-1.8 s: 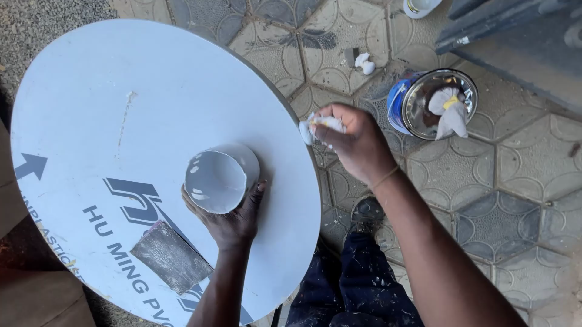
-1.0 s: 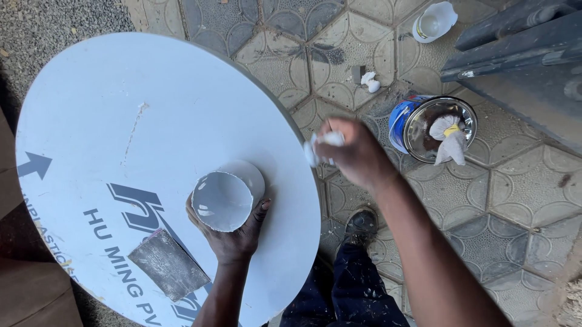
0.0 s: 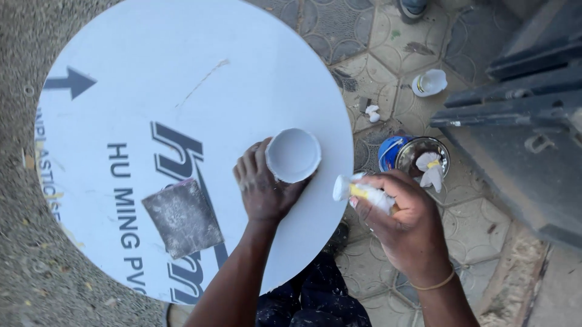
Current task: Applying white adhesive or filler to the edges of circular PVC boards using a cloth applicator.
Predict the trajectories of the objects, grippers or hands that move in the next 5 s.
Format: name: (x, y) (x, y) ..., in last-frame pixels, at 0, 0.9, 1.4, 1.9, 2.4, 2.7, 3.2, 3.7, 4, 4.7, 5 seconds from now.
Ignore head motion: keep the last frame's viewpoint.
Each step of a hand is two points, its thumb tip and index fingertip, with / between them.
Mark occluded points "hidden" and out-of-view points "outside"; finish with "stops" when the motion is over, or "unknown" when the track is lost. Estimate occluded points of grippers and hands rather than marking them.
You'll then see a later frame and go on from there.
white plastic cup: (293, 155) (301, 147) (295, 152) (297, 145) (305, 142) (296, 150) (296, 149) (299, 149) (297, 151) stops
cloth applicator with yellow tape: (359, 192) (306, 146) (329, 146) (310, 161) (312, 159) (314, 154) (296, 169) (320, 174) (331, 177) (338, 187) (318, 187)
left hand: (310, 172)/(271, 141) (313, 169)/(280, 134) (302, 167)/(268, 141) (303, 166)/(272, 139) (315, 168)/(282, 133) (300, 166)/(270, 140) (299, 168)/(270, 141) (302, 171)/(270, 141) (298, 169)/(269, 143) (296, 171)/(268, 143) (293, 170)/(267, 144)
right hand: (355, 199)/(356, 184) (308, 148)/(308, 140) (328, 155)/(324, 134) (305, 154)/(306, 157) (307, 150)/(307, 152) (308, 148)/(317, 146) (298, 175)/(300, 178) (320, 163)/(321, 156) (336, 170)/(332, 164) (341, 184)/(347, 182) (315, 194)/(321, 201)

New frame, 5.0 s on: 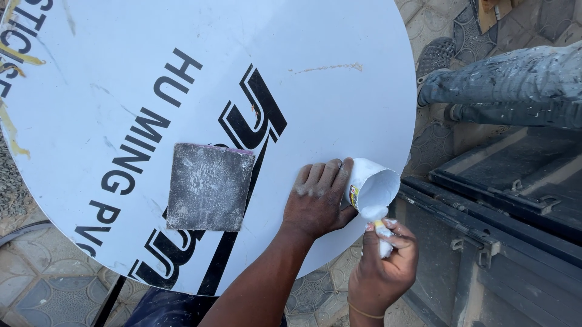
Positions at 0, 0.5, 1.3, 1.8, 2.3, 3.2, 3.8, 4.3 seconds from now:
white plastic cup: (372, 186) (372, 186) (359, 87) (330, 89) (341, 92) (305, 88) (323, 101) (336, 105)
cloth applicator with yellow tape: (379, 225) (398, 228) (432, 140) (418, 143) (433, 84) (394, 193) (425, 69) (426, 38)
left hand: (361, 198)/(348, 161) (365, 200)/(351, 161) (376, 112)/(347, 70) (351, 121)/(309, 74) (360, 115)/(328, 70) (328, 117)/(293, 77) (338, 122)/(320, 85) (345, 117)/(328, 75)
right hand: (369, 228)/(381, 240) (406, 233)/(396, 217) (437, 142)/(427, 133) (419, 143)/(416, 136) (437, 84)/(426, 80) (395, 195)/(392, 191) (425, 68)/(423, 64) (426, 40)/(420, 44)

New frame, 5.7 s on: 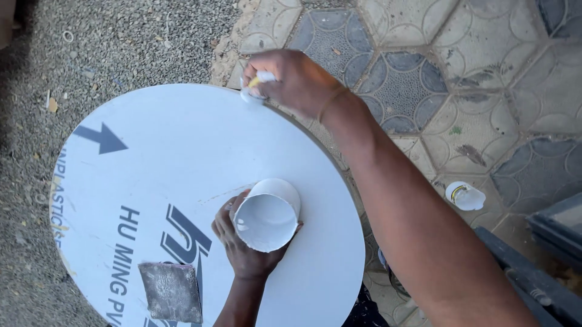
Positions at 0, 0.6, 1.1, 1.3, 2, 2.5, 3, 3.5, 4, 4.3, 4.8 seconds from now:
white plastic cup: (267, 215) (267, 218) (272, 207) (267, 207) (270, 204) (273, 205) (270, 203) (272, 203) (218, 185) (206, 181) (207, 178)
cloth applicator with yellow tape: (256, 84) (381, 204) (262, 215) (270, 205) (273, 202) (281, 207) (274, 217) (279, 214) (285, 153) (323, 85) (312, 78)
left hand: (300, 225)/(246, 192) (300, 227)/(251, 188) (299, 221)/(262, 179) (296, 220)/(259, 180) (294, 220)/(261, 178) (293, 222)/(261, 179) (291, 220)/(258, 180) (292, 220)/(262, 179) (255, 195)/(211, 175) (237, 200)/(194, 181) (153, 176)/(196, 200)
right hand: (253, 86)/(248, 86) (383, 220)/(376, 205) (268, 222)/(269, 207) (269, 207)/(272, 199) (275, 206)/(274, 199) (287, 208)/(276, 194) (273, 214)/(266, 202) (285, 213)/(276, 206) (282, 138)/(279, 141) (329, 70)/(328, 69) (308, 82)/(307, 76)

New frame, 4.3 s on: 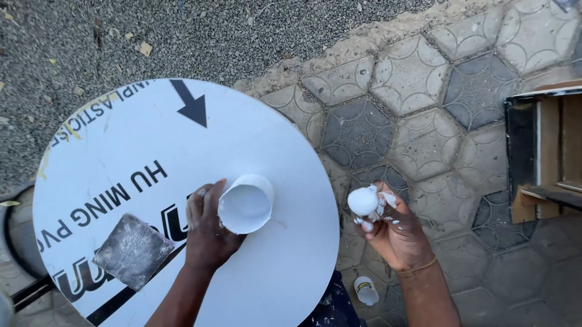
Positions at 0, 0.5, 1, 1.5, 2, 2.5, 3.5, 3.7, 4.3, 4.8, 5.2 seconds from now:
cloth applicator with yellow tape: (366, 203) (353, 177) (340, 173) (333, 148) (349, 273) (340, 205) (261, 83) (320, 128) (360, 196) (321, 135) (296, 156)
left hand: (245, 221)/(222, 184) (187, 151)/(205, 192) (184, 147)/(203, 196) (190, 147)/(203, 195) (184, 148)/(194, 192) (185, 149)/(195, 193) (197, 143)/(211, 191) (195, 143)/(209, 189) (193, 143)/(200, 188) (192, 142)/(198, 189) (192, 139)/(207, 186)
right hand: (381, 204)/(373, 192) (351, 179)/(350, 171) (343, 175)/(335, 168) (332, 153)/(327, 154) (346, 274)/(345, 273) (345, 210)/(339, 198) (253, 89)/(254, 86) (313, 131)/(313, 131) (357, 200)/(358, 191) (319, 139)/(313, 136) (302, 163)/(287, 151)

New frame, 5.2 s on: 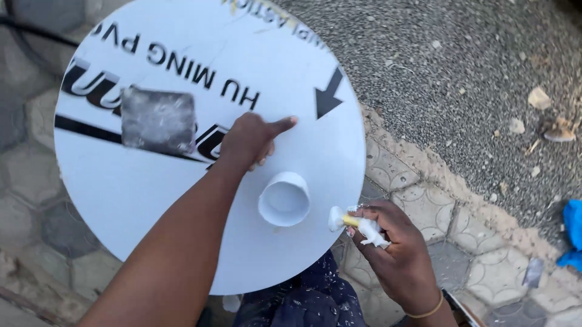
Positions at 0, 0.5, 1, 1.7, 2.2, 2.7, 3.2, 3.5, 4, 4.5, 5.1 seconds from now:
white plastic cup: (284, 199) (284, 199) (284, 199) (284, 199) (284, 199) (284, 199) (288, 192) (292, 194) (301, 186) (327, 181) (471, 123)
cloth applicator with yellow tape: (353, 222) (304, 194) (302, 191) (302, 192) (320, 197) (305, 207) (308, 216) (289, 203) (304, 205) (367, 204) (517, 128)
left hand: (299, 117)/(268, 155) (284, 129)/(276, 152) (280, 131)/(277, 151) (284, 130)/(281, 149) (281, 131)/(279, 149) (277, 135)/(278, 151) (273, 225)/(278, 163) (297, 222)/(293, 170) (302, 212)/(293, 165) (329, 206)/(319, 155) (477, 144)/(469, 93)
right hand: (352, 231)/(351, 212) (299, 201)/(315, 188) (298, 199)/(306, 186) (300, 198)/(302, 187) (320, 204)/(325, 188) (306, 217)/(308, 198) (311, 221)/(308, 211) (315, 219)/(285, 199) (304, 211)/(306, 195) (377, 206)/(372, 193) (525, 131)/(508, 131)

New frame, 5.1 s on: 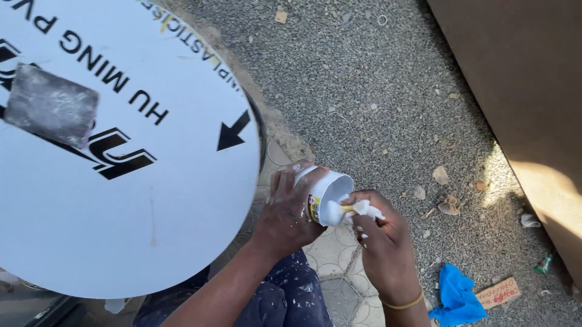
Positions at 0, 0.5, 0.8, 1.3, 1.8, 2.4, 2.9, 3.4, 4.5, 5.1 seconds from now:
white plastic cup: (325, 194) (325, 179) (288, 168) (230, 134) (223, 126) (228, 129) (218, 128) (214, 128) (212, 134) (189, 86)
cloth applicator with yellow tape: (349, 210) (400, 221) (372, 220) (284, 190) (274, 139) (246, 247) (267, 195) (270, 115) (271, 185) (250, 83)
left hand: (325, 213)/(323, 171) (324, 202)/(290, 155) (293, 190)/(250, 146) (245, 159)/(194, 111) (237, 154)/(195, 107) (230, 156)/(245, 157) (236, 154)/(195, 116) (232, 152)/(177, 104) (230, 154)/(174, 112) (218, 116)/(150, 92)
right hand: (353, 214)/(343, 210) (412, 220)/(391, 207) (383, 213)/(371, 208) (282, 190)/(281, 183) (272, 135)/(271, 131) (239, 246)/(241, 249) (262, 194)/(261, 194) (263, 115)/(265, 116) (271, 180)/(268, 175) (244, 85)/(244, 78)

